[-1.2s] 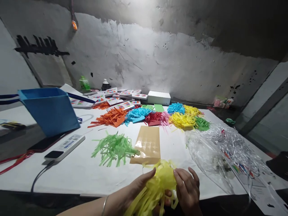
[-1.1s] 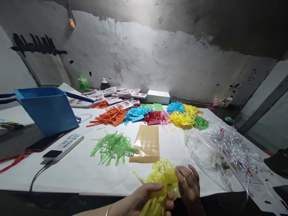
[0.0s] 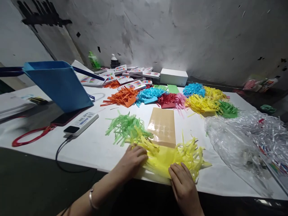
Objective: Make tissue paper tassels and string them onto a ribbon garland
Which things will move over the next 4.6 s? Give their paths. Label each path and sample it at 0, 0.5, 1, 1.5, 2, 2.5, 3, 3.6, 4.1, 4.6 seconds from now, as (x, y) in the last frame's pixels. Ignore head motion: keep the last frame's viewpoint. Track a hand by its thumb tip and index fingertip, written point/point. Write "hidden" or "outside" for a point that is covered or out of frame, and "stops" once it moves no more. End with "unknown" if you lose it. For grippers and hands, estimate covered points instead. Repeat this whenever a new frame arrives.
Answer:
yellow fringed tissue sheet: (163, 159) (165, 159) (166, 162) (168, 162) (167, 160) (167, 161) (168, 163) (167, 161) (168, 163) (167, 161)
left hand: (142, 158)/(148, 161) (158, 179)/(164, 173) (161, 174)/(163, 174) (160, 157)/(160, 163) (161, 153)/(161, 156) (164, 163)/(164, 167) (161, 157)/(159, 160) (164, 161)/(162, 166) (159, 159)/(159, 161) (163, 161)/(163, 166)
right hand: (175, 177)/(168, 170) (176, 177)/(170, 171) (169, 178)/(165, 173) (179, 163)/(178, 173) (176, 165)/(170, 164) (174, 172)/(169, 166) (179, 161)/(177, 162) (173, 168)/(168, 167) (178, 163)/(174, 165) (170, 165)/(166, 168)

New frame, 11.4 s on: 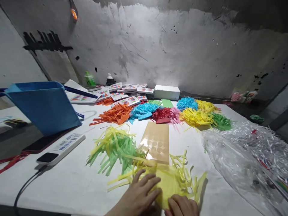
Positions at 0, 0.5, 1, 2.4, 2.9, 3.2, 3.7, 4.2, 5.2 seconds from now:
yellow fringed tissue sheet: (164, 183) (164, 190) (164, 193) (161, 198) (162, 196) (161, 193) (158, 190) (159, 200) outside
left hand: (157, 191)/(157, 186) (157, 197)/(160, 204) (154, 190)/(155, 178) (152, 196)/(153, 179) (151, 203)/(155, 211) (153, 188)/(154, 191) (147, 181)/(149, 190) (153, 204)/(155, 214) (150, 211)/outside

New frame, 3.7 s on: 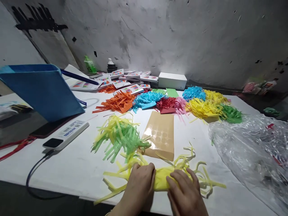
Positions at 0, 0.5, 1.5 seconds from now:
yellow fringed tissue sheet: (162, 179) (164, 189) (164, 206)
left hand: (151, 169)/(153, 177) (158, 193)/(159, 201) (154, 197)/(154, 206)
right hand: (173, 183)/(168, 176) (172, 198)/(166, 196) (176, 204)/(173, 211)

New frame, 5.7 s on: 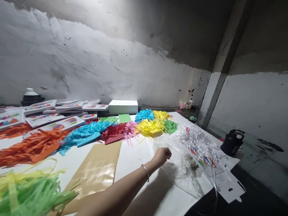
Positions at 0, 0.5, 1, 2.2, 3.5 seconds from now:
left hand: (174, 152)/(174, 152) (143, 192)/(144, 196) outside outside outside

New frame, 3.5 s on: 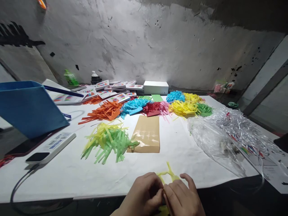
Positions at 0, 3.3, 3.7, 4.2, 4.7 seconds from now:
yellow fringed tissue sheet: (164, 195) hidden (92, 138) stops
pink fringed tissue sheets: (164, 108) (169, 104) (177, 146) (170, 163) (170, 163)
left hand: (159, 192)/(159, 196) (172, 87)/(169, 90) (171, 131)/(169, 136) (161, 158)/(160, 152) (160, 157)/(160, 156)
right hand: (168, 190)/(164, 188) (227, 145)/(223, 145) (209, 151)/(205, 148) (160, 161)/(162, 167) (165, 162)/(162, 159)

